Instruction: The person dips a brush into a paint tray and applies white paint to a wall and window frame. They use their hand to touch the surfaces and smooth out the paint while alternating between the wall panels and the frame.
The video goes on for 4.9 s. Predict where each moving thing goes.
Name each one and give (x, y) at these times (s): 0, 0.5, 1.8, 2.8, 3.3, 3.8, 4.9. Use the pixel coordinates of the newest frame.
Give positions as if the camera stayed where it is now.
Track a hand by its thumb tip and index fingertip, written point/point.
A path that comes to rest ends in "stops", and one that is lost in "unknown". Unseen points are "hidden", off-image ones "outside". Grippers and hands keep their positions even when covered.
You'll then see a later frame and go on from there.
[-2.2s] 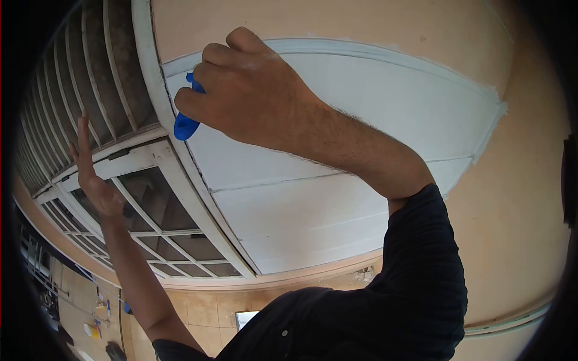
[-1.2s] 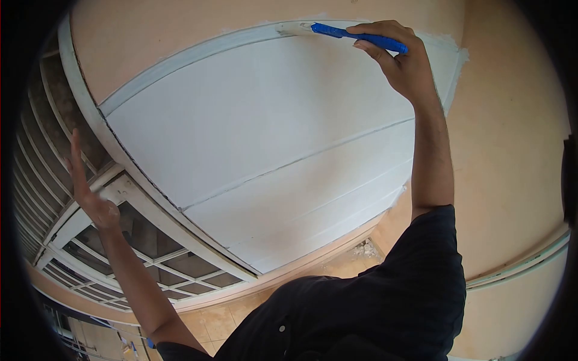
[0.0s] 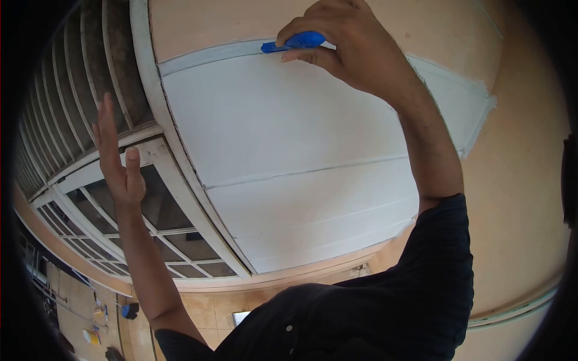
blue-handled paintbrush: (284, 44) (143, 65) (441, 76) (254, 29) (137, 57) (231, 33) (434, 78)
left hand: (132, 150)/(111, 99) (93, 201)/(70, 155) unknown
right hand: (285, 59)/(288, 49) (145, 79)/(150, 61) (442, 86)/(443, 78) (254, 35)/(253, 19) (134, 49)/(142, 39) (238, 29)/(236, 21) (422, 80)/(425, 69)

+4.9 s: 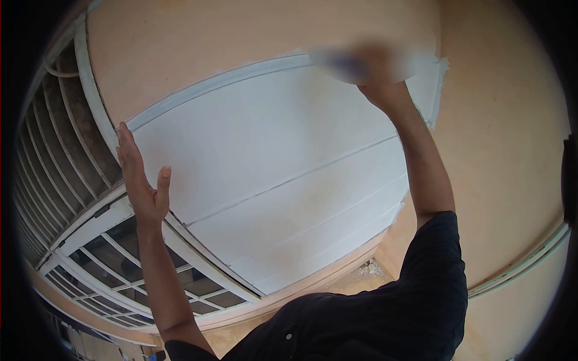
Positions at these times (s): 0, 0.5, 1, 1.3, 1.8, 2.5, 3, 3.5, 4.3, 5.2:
blue-handled paintbrush: (350, 64) (160, 128) (105, 142) (129, 119) (262, 61) (401, 71) (404, 146) (376, 70) (319, 65) (333, 75)
left hand: (167, 165)/(126, 128) (126, 206)/(83, 181) (102, 248)/(63, 236) (109, 236)/(69, 222) unknown
right hand: (339, 71)/(339, 60) (172, 135)/(162, 135) (110, 153)/(106, 142) (137, 115)/(135, 107) (278, 59)/(272, 51) (413, 75)/(412, 70) (431, 149)/(417, 146) (391, 59)/(386, 65) (346, 32)/(348, 46) (369, 35)/(367, 45)

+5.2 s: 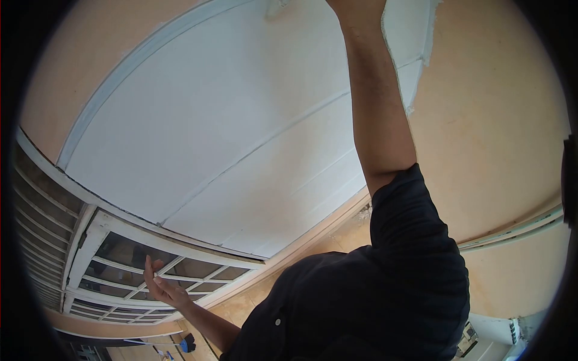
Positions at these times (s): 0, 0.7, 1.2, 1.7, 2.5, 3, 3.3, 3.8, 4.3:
blue-handled paintbrush: (278, 5) (151, 7) (328, 203) (312, 200) (231, 262) (221, 290) (236, 283) (258, 276) (280, 283)
left hand: (154, 278)/(147, 257) (144, 278)/(141, 251) (175, 278)/(175, 260) (205, 243)/(204, 226) outside outside outside (223, 331)/(205, 337) (281, 334)/(271, 338)
right hand: outside (136, 2)/(158, 19) (344, 192)/(336, 196) (339, 198)/(328, 197) (243, 244)/(234, 254) (223, 269)/(221, 280) (238, 263)/(237, 272) (258, 260)/(258, 267) (283, 273)/(281, 275)

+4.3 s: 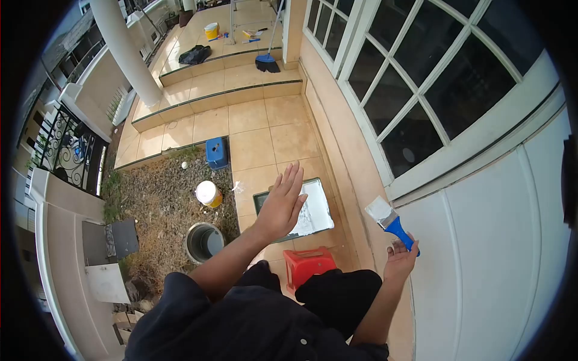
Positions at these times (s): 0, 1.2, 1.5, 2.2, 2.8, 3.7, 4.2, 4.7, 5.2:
blue-handled paintbrush: (395, 227) (413, 291) (405, 278) (402, 246) outside hidden outside (464, 305) (371, 231)
left hand: (303, 193)/(299, 165) (291, 199)/(294, 144) (278, 188)/(282, 142) (243, 185)/(241, 136) (409, 254)/(446, 197) unknown
right hand: (418, 241)/(407, 233) (404, 304)/(403, 298) (400, 295)/(395, 291) (408, 281)/(399, 264) outside unknown

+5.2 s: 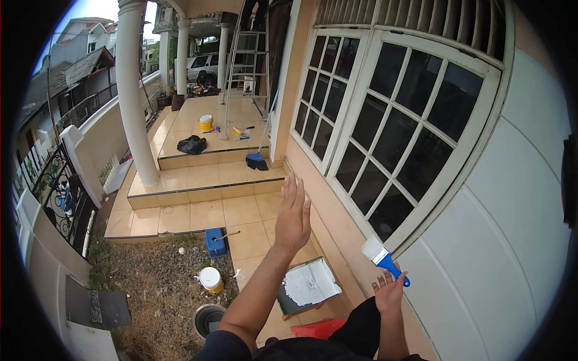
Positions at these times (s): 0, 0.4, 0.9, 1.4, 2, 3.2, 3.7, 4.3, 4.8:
blue-handled paintbrush: (386, 262) (359, 273) (335, 293) (323, 278) (320, 275) (322, 289) (412, 238) (544, 234) hidden
left hand: (308, 202)/(301, 179) (311, 205)/(305, 182) (300, 242)/(297, 228) (288, 267)/(286, 255) (283, 274)/(281, 263) (265, 267)/(263, 255) (304, 250)/(305, 238) (431, 216)/(437, 202) (542, 111)/(542, 98)
right hand: (407, 271)/(395, 263) (380, 279)/(368, 273) (339, 289)/(338, 296) (322, 276)/(324, 277) (320, 272)/(321, 274) (323, 291)/(321, 290) (416, 248)/(408, 245) (548, 255)/(546, 241) unknown

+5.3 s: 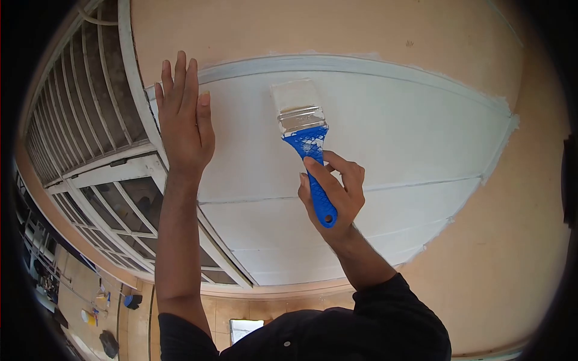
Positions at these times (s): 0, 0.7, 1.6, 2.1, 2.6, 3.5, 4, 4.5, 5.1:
blue-handled paintbrush: (308, 146) (292, 123) (293, 152) (299, 210) (288, 205) (263, 166) (273, 222) (230, 145) (225, 144)
left hand: (201, 94)/(195, 61) (203, 98)/(203, 63) (212, 93)/(208, 59) (228, 103)/(224, 68) (214, 113)/(210, 78) (176, 124)/(170, 90) (187, 131)/(182, 100) (163, 133)/(158, 105) (165, 134)/(159, 107)
right hand: (299, 179)/(305, 161) (284, 156)/(289, 138) (290, 177)/(292, 163) (297, 230)/(298, 219) (286, 215)/(287, 206) (263, 186)/(261, 176) (272, 236)/(271, 226) (229, 152)/(235, 142) (227, 167)/(223, 156)

